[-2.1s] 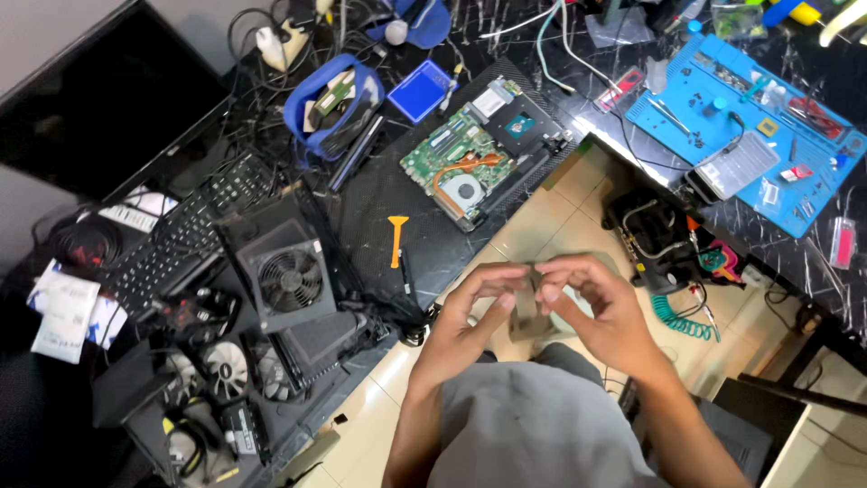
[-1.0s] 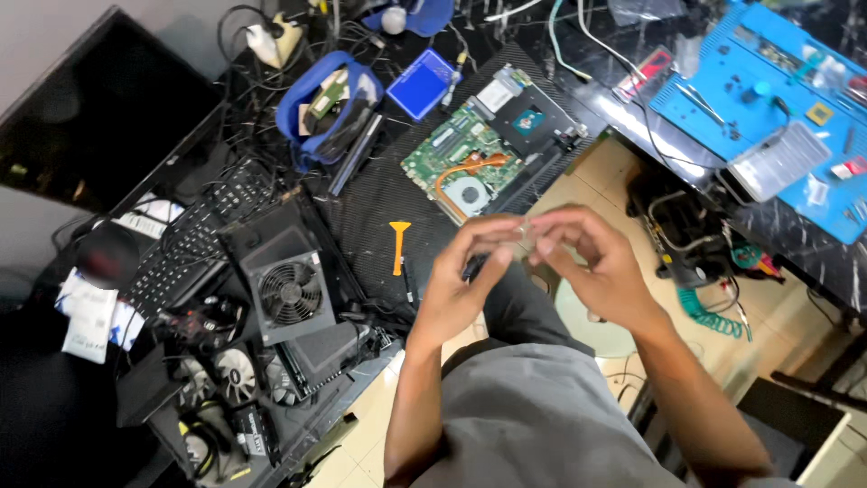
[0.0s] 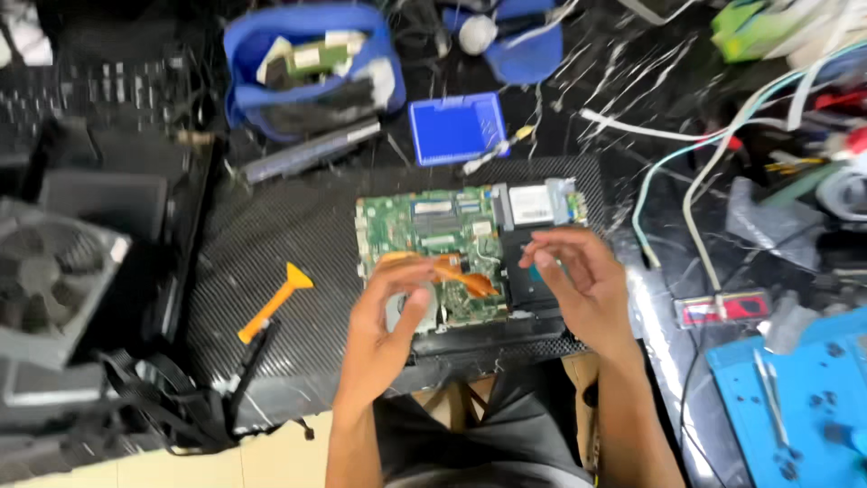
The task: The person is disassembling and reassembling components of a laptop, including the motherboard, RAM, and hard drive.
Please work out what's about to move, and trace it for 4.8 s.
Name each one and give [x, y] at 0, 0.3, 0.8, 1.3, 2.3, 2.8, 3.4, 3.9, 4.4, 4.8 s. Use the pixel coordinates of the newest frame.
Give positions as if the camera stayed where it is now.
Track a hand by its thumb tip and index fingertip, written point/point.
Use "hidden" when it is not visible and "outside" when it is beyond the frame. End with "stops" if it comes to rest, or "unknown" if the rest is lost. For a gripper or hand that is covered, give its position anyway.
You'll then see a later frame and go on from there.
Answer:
open laptop with exposed motherboard: [474, 260] [474, 260] [474, 260] [474, 260] [474, 260] [474, 260] [474, 260] [474, 260] [476, 247] [495, 259]
left hand: [425, 295]/[436, 271] [512, 314]/[517, 292] [503, 317]/[508, 296] [502, 303]/[505, 280] [453, 206]/[481, 197] [450, 215]/[476, 201] [378, 183]/[374, 158] [451, 212]/[463, 190] [401, 249]/[388, 245] [386, 248]/[384, 230]
right hand: [542, 261]/[537, 245] [554, 287]/[551, 270] [536, 285]/[532, 272] [534, 264]/[530, 249] [503, 195]/[502, 188] [491, 207]/[498, 205] [525, 169]/[520, 163] [491, 204]/[501, 201] [553, 189]/[584, 175] [560, 193]/[584, 170]

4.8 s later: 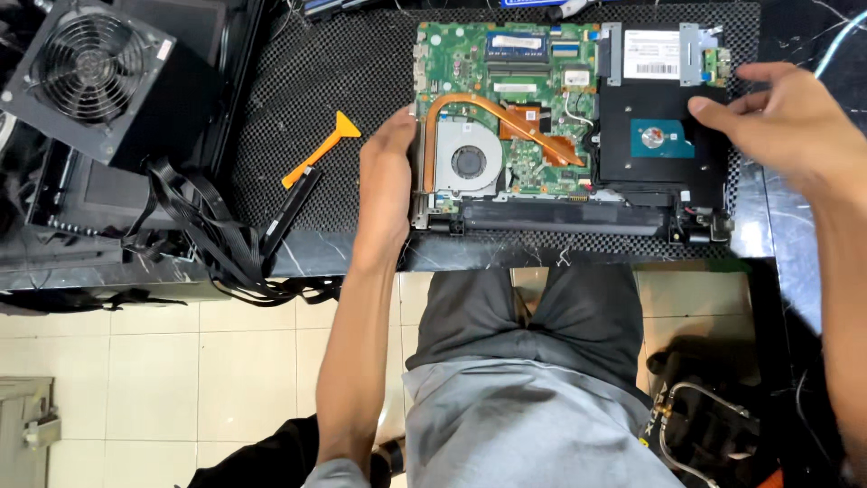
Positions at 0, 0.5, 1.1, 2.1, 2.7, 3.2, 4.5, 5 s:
open laptop with exposed motherboard: [572, 130] [572, 128] [572, 133] [576, 118] [564, 138] [564, 133] [552, 142] [552, 142]
left hand: [409, 126]/[416, 107] [464, 158]/[424, 80] [447, 178]/[405, 112] [424, 175]/[395, 106] [438, 184]/[384, 107] [439, 175]/[389, 101] [508, 96]/[566, 75] [514, 104]/[562, 89]
right hand: [694, 103]/[747, 75] [692, 129]/[741, 81] [686, 131]/[733, 79] [702, 82]/[766, 16] [661, 95]/[742, 45] [663, 101]/[733, 51] [563, 104]/[577, 111] [565, 100]/[579, 108]

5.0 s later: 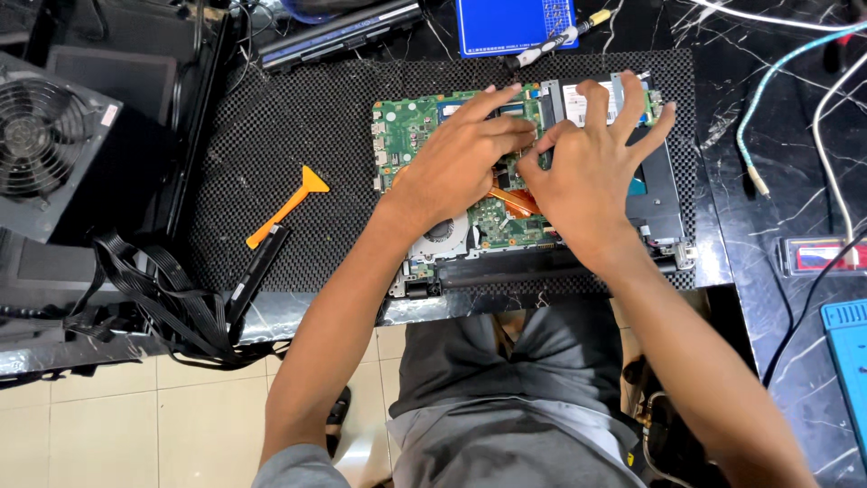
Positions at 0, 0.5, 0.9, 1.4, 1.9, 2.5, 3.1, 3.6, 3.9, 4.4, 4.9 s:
left hand: [486, 152]/[531, 137] [478, 161]/[535, 135] [475, 156]/[534, 138] [478, 161]/[535, 137] [454, 140]/[519, 113] [458, 152]/[520, 128] [468, 154]/[523, 133] [466, 155]/[524, 134] [460, 154]/[523, 134] [515, 149]/[536, 141] [525, 159]/[529, 156]
right hand: [534, 147]/[548, 153] [541, 145]/[548, 156] [541, 144]/[548, 157] [539, 135]/[545, 148] [536, 148]/[540, 152] [532, 151]/[536, 159] [529, 144]/[539, 152] [535, 141]/[535, 151] [528, 146]/[536, 150] [531, 158]/[546, 164] [541, 165]/[542, 165]

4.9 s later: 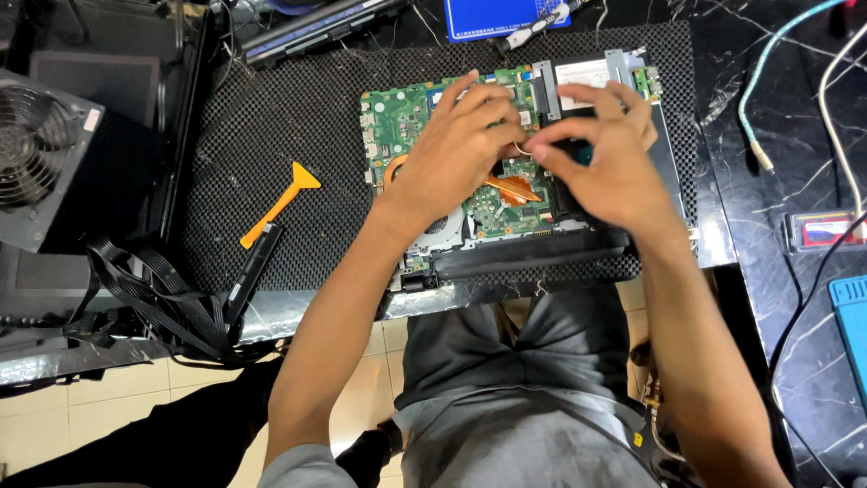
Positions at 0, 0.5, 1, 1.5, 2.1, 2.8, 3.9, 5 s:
left hand: [518, 145]/[521, 142] [524, 150]/[512, 155] [514, 134]/[525, 141] [514, 136]/[518, 144] [513, 134]/[522, 149] [519, 131]/[521, 149] [538, 184]/[544, 160] [541, 209]/[542, 215]
right hand: [534, 151]/[534, 150] [580, 170]/[572, 159] [557, 179]/[556, 162] [568, 163]/[547, 159] [564, 237]/[549, 159] [580, 232]/[549, 154] [569, 228]/[569, 221] [568, 216]/[563, 215]

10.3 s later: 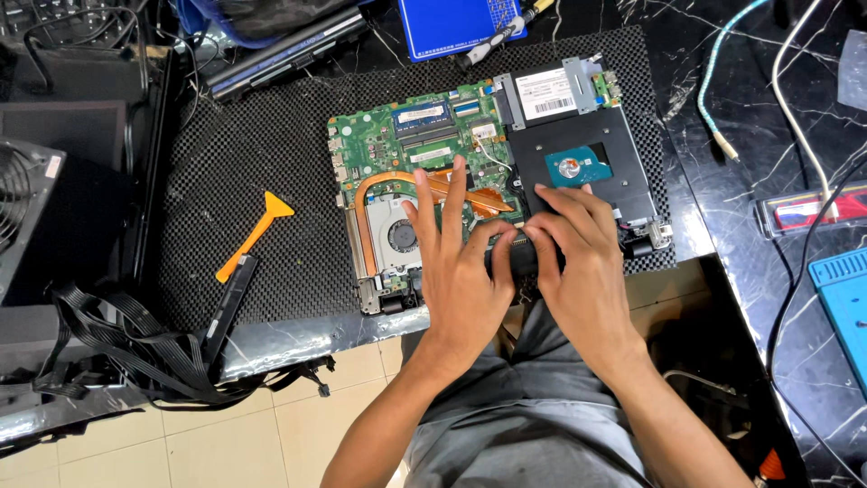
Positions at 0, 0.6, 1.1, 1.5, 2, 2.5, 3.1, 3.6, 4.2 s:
right hand: [535, 227]/[531, 225] [535, 222]/[530, 226] [556, 223]/[546, 215] [553, 232]/[548, 224] [530, 236]/[528, 231] [530, 231]/[527, 223] [532, 227]/[528, 225] [536, 221]/[528, 222] [536, 218]/[534, 222]

